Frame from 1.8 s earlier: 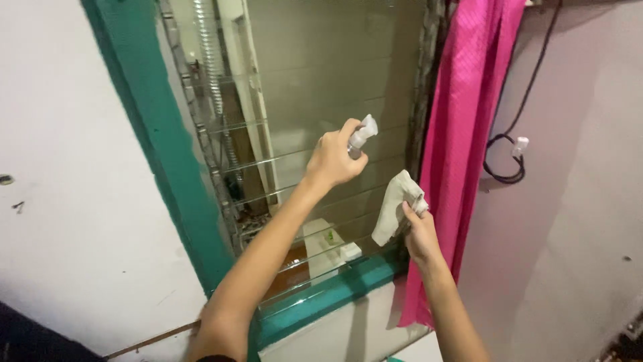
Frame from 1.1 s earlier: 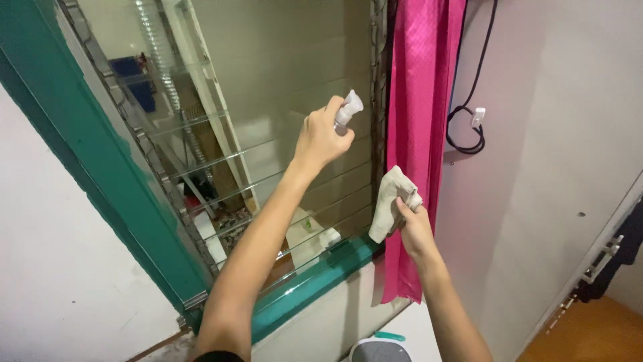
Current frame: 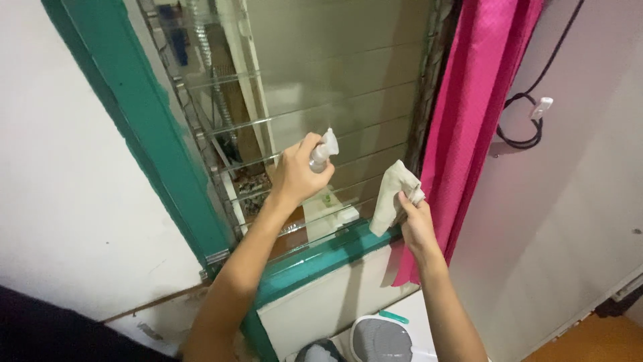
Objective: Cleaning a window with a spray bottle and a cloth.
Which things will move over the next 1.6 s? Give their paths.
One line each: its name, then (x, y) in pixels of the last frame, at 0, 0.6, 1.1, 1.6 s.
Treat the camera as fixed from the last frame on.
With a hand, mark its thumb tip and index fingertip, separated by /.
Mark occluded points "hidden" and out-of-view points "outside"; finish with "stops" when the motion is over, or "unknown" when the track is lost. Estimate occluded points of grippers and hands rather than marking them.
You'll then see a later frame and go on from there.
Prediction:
small clear spray bottle: (320, 156) (289, 197) (338, 194) (368, 197)
off-white cleaning cloth: (394, 195) (392, 201) (405, 217) (421, 223)
left hand: (328, 160)/(321, 142) (300, 195)/(289, 184) (347, 197)/(339, 174) (372, 204)/(369, 181)
right hand: (401, 193)/(397, 183) (399, 200)/(395, 188) (413, 215)/(411, 204) (430, 222)/(426, 213)

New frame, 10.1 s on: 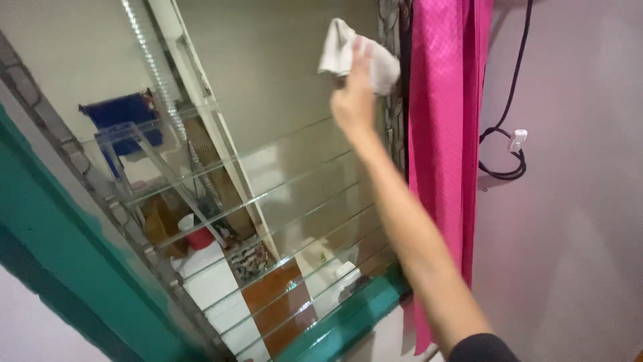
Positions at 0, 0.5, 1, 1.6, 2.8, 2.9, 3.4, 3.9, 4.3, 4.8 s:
small clear spray bottle: hidden hidden outside outside outside outside outside (353, 302) (375, 266) (372, 203)
off-white cleaning cloth: (357, 58) (221, 73) (290, 75) (375, 69) (297, 128) (216, 153) (388, 95) outside outside outside
right hand: (346, 81)/(357, 40) (257, 105)/(209, 69) (273, 95)/(269, 69) (368, 100)/(370, 54) (284, 161)/(296, 116) (217, 190)/(197, 148) (384, 127)/(383, 126) outside/(487, 350) (474, 354)/(447, 347) (462, 353)/(439, 347)

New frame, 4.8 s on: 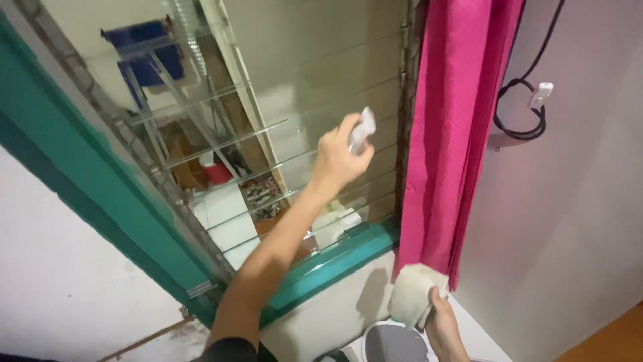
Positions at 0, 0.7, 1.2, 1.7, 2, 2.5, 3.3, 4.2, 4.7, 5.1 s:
small clear spray bottle: (359, 135) (347, 83) (211, 122) (249, 155) (300, 142) (318, 189) (347, 201) (207, 322) (215, 320) (216, 332)
off-white cleaning cloth: (416, 296) (409, 216) (392, 242) (378, 257) (389, 263) (405, 269) (389, 280) (411, 26) (138, 60) (384, 12)
left hand: (367, 142)/(361, 116) (352, 92)/(345, 63) (228, 120)/(201, 97) (257, 158)/(245, 141) (308, 149)/(295, 121) (326, 192)/(316, 177) (351, 207)/(347, 189) (226, 315)/(211, 298) (234, 312)/(220, 296) (227, 321)/(222, 308)
right hand: (437, 287)/(419, 281) (438, 216)/(419, 203) (415, 237)/(399, 227) (399, 250)/(386, 242) (412, 256)/(396, 248) (429, 264)/(415, 258) (414, 273)/(399, 265) (381, 9)/(379, 21) (164, 82)/(102, 45) (362, 30)/(359, 14)

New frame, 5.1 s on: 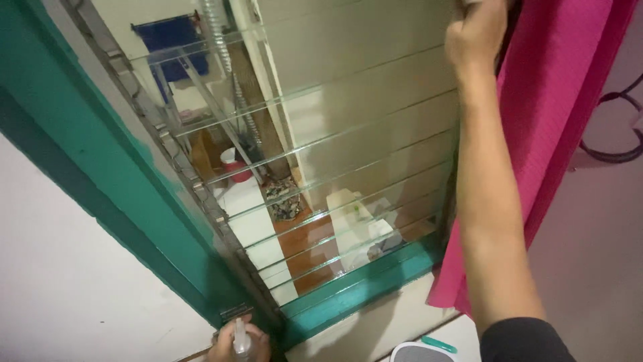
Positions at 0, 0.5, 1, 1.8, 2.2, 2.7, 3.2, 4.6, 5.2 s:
small clear spray bottle: (242, 342) (253, 263) (182, 286) (205, 304) (213, 303) (215, 305) (241, 296) (240, 311) (265, 313)
off-white cleaning cloth: (474, 3) (227, 56) outside outside outside (180, 4) (225, 9) (358, 32) (260, 78)
left hand: (253, 330)/(248, 316) (273, 256)/(258, 237) (209, 269)/(178, 249) (232, 288)/(202, 268) (239, 289)/(212, 269) (240, 290)/(212, 273) (267, 284)/(243, 263) (263, 298)/(241, 282) (289, 303)/(266, 282)
right hand: (441, 23)/(441, 3) (256, 81)/(201, 43) outside outside (160, 21)/outside unknown

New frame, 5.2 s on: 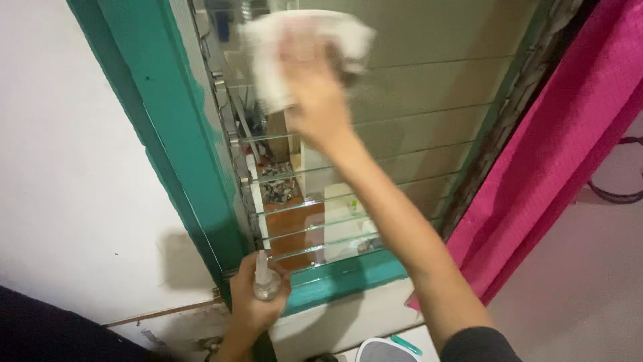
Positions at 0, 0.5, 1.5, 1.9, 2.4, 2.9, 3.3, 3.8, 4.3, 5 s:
small clear spray bottle: (265, 282) (261, 282) (271, 283) (277, 284) (270, 283) (266, 288) (259, 295) (256, 300) (252, 294) (262, 295)
off-white cleaning cloth: (303, 52) (434, 48) (372, 114) (449, 102) (356, 94) (434, 89) (274, 142) (477, 116) (258, 173) (427, 129)
left hand: (289, 276)/(270, 253) (284, 277)/(268, 253) (291, 281)/(278, 255) (298, 284)/(286, 256) (292, 279)/(277, 255) (290, 281)/(272, 260) (281, 289)/(264, 264) (278, 292)/(262, 272) (275, 288)/(259, 267) (281, 288)/(265, 267)
right hand: (297, 96)/(281, 48) (417, 85)/(413, 47) (380, 140)/(360, 115) (422, 131)/(455, 93) (352, 118)/(344, 83) (404, 111)/(451, 79) (299, 153)/(260, 139) (461, 128)/(480, 98) (272, 191)/(243, 165) (402, 146)/(417, 116)

